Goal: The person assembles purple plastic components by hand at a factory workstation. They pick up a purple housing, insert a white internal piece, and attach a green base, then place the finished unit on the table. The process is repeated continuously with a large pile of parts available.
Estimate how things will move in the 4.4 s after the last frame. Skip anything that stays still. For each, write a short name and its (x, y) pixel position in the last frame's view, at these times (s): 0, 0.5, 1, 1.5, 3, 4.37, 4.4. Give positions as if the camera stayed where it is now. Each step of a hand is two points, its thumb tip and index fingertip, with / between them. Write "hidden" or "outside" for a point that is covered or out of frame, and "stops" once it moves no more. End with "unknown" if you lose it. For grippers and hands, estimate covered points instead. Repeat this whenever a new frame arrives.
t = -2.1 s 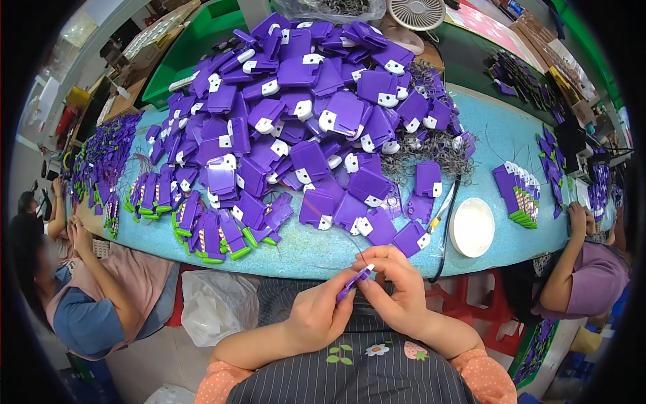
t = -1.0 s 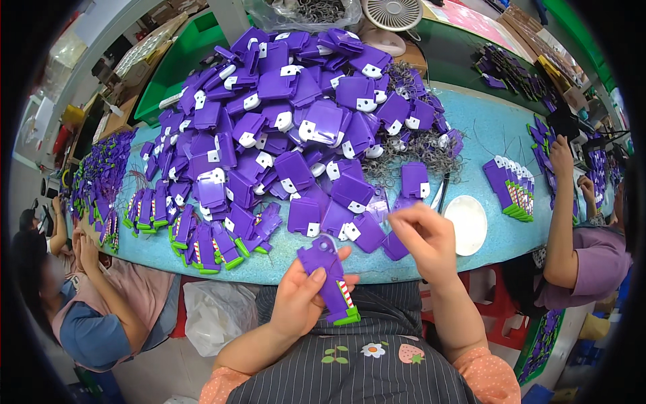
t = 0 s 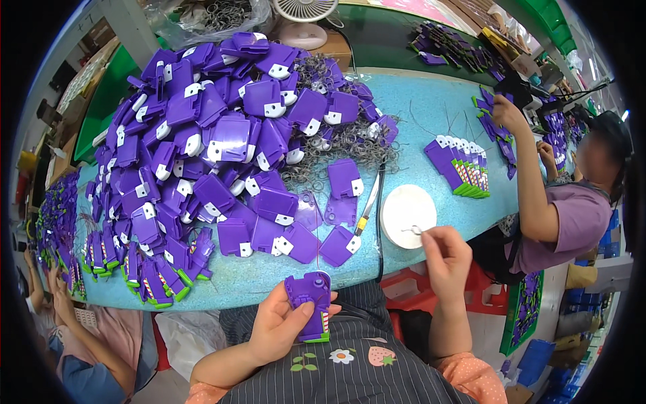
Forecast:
purple housing with striped green-based insert: (310, 305) (323, 302) (346, 325) (302, 325) (318, 324) (330, 313) (331, 311)
purple cover with white corner: (339, 246) (339, 246) (339, 246) (339, 250) (318, 318) (331, 309) (331, 307)
small metal torsion spring: (414, 230) (345, 286) (362, 316) (310, 297) hidden hidden hidden
left hand: (309, 305)/(317, 283) (325, 308)/(334, 280) (344, 333)/(355, 318) (306, 331)/(309, 299) (321, 332)/(325, 315) (331, 322)/(318, 297) (334, 324)/(320, 295)
right hand: (427, 237)/(428, 239) (358, 290)/(356, 285) (370, 311)/(374, 301) (343, 256)/(354, 236) (328, 326)/(340, 316) (333, 313)/(327, 298) (335, 313)/(330, 298)

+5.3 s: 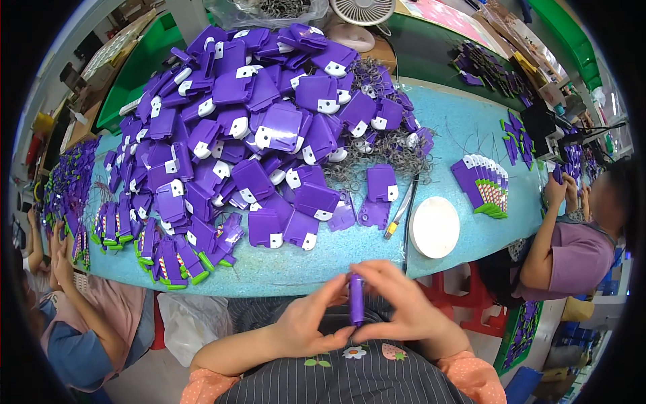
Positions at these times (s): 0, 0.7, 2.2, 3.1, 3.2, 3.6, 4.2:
purple housing half: (355, 300) (209, 280) (299, 308) (290, 304) (290, 303) (292, 309) (277, 296)
purple cover with white corner: (359, 300) (365, 248) stops
left hand: (348, 329)/(340, 275) (192, 286)/(211, 279) (293, 309)/(306, 301) (296, 315)/(293, 294) (295, 315)/(293, 295) (300, 320)/(295, 296) (281, 310)/(286, 289)
right hand: (357, 337)/(355, 268) (302, 281)/(288, 241) (306, 260)/(297, 249) (307, 293)/(310, 285) (304, 292)/(309, 286) (302, 295)/(309, 291) (315, 271)/(316, 251)

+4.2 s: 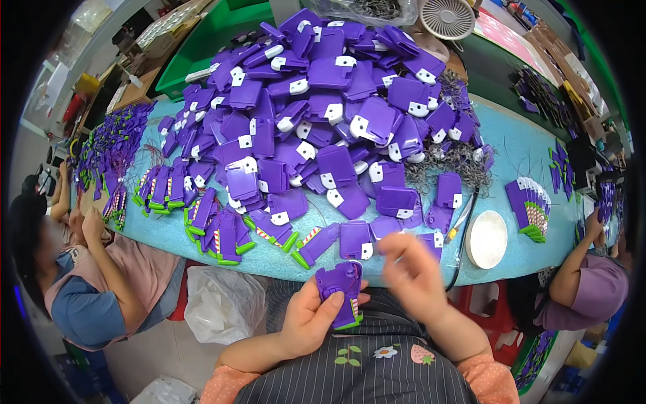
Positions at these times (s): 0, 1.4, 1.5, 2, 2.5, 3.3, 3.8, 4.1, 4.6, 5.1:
purple housing half: (339, 284) (337, 274) (344, 278) (369, 294) (399, 286) (383, 314) (380, 306) (387, 315) (395, 314) (395, 316)
purple cover with white corner: (431, 245) (431, 245) (431, 245) (431, 245) (431, 245) (431, 245) (427, 311) (388, 313) (398, 311) (396, 312)
purple striped insert with green base: (346, 312) (351, 306) (356, 310) (374, 327) (393, 321) (381, 342) (372, 343) (378, 347) (383, 342) hidden
small metal torsion spring: hidden (440, 183) (442, 204) (486, 246) (418, 282) (392, 309) (389, 295) hidden hidden hidden
left hand: (343, 299)/(350, 278) (338, 285)/(347, 266) (344, 289)/(353, 269) (365, 303)/(373, 282) (392, 302)/(402, 276) (372, 328)/(389, 310) (375, 331)/(386, 300) (378, 338)/(391, 304) (388, 324)/(395, 309) (391, 324)/(398, 307)
right hand: (384, 263)/(389, 244) (449, 191)/(449, 186) (459, 219)/(459, 213) (495, 253)/(497, 251) (431, 288)/(429, 283) (430, 266)/(441, 236) (433, 308)/(437, 293) (396, 314)/(392, 296) (404, 309)/(410, 297) (398, 322)/(408, 310)

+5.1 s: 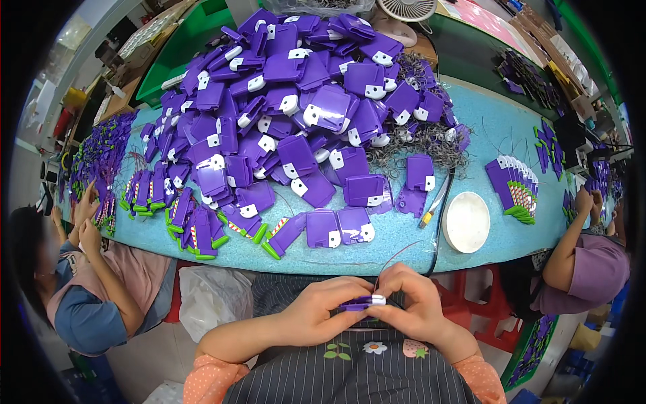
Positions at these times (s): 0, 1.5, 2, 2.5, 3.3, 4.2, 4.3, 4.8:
purple housing half: (362, 305) (505, 177) (496, 175) stops
purple cover with white corner: (363, 301) (505, 176) (496, 174) stops
purple striped insert with green base: hidden (516, 189) (508, 199) stops
purple housing half: (323, 229) (322, 233) (345, 280) (248, 235) (299, 271) (314, 278) (316, 278) (333, 292)
purple cover with white corner: hidden hidden (347, 280) (343, 259) (336, 226) stops
purple striped insert with green base: (285, 235) (285, 235) (285, 235) (280, 237) (296, 293) (315, 307) (319, 310) hidden
left hand: (362, 313)/(370, 296) (307, 249)/(317, 223) (335, 301)/(338, 265) (245, 231)/(252, 221) (291, 269)/(303, 260) (311, 287)/(320, 269) (315, 289)/(325, 270) (332, 302)/(335, 280)
right hand: (370, 312)/(380, 299) (514, 185)/(529, 173) (341, 304)/(348, 251) (313, 242)/(297, 215) (325, 289)/(336, 261) (342, 277)/(339, 265) (343, 277)/(343, 264) (337, 263)/(338, 261)

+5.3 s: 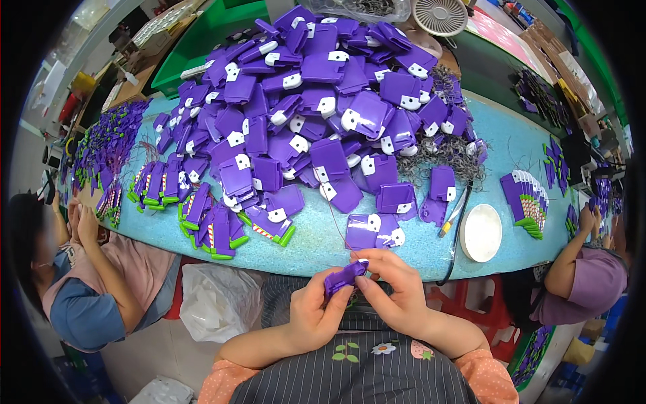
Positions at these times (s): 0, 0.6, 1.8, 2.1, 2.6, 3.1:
purple housing half: (345, 277) (347, 279) (348, 272) (353, 271) (379, 246) (375, 227)
purple striped insert with green base: hidden (360, 308) (355, 304) (362, 304) (390, 278) (393, 270)
small metal torsion spring: hidden hidden (420, 232) (429, 232) (422, 241) (415, 244)
left hand: (345, 289)/(343, 270) (347, 294)/(354, 267) (349, 281)/(355, 263) (355, 282)/(360, 263) (381, 254)/(387, 236) (380, 235)/(387, 226)
right hand: (361, 282)/(358, 260) (372, 272)/(368, 259) (416, 250)/(421, 249) (433, 239)/(444, 235) (434, 232)/(431, 236) (423, 252)/(427, 248)

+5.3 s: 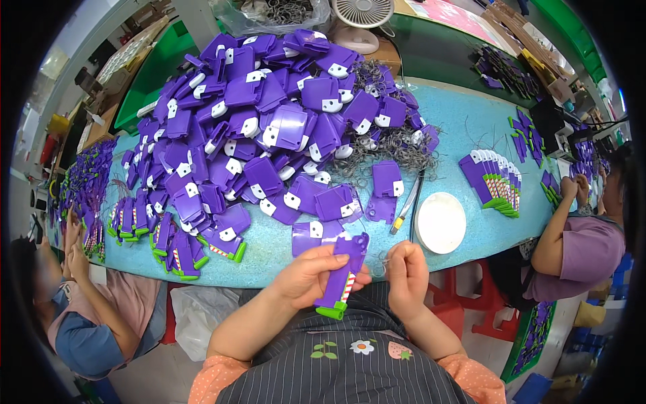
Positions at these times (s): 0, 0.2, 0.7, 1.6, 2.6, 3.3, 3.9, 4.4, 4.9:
purple housing half: (349, 256) (345, 253) (362, 256) (350, 233) (359, 259) (347, 225) (350, 275) (347, 281) (341, 320)
purple striped insert with green base: (336, 294) (346, 295) (364, 287) (355, 276) (365, 276) (351, 264) (343, 314) (340, 313) (328, 342)
small metal torsion spring: (385, 262) (384, 256) (388, 258) (418, 239) (389, 245) (454, 233) (381, 268) (363, 279) (358, 319)
left hand: (343, 253)/(359, 253) (342, 255)/(357, 252) (362, 268)/(368, 245) (355, 242)/(360, 228) (363, 273)/(362, 251) (350, 233)/(355, 219) (347, 292)/(358, 263) (339, 297)/(354, 271) (330, 334)/(347, 317)
right hand: (395, 254)/(391, 259) (395, 258)/(395, 259) (401, 253)/(395, 255) (424, 243)/(429, 246) (399, 252)/(400, 253) (465, 236)/(468, 240) (397, 270)/(393, 272) (375, 280)/(374, 279) (361, 296)/(363, 292)

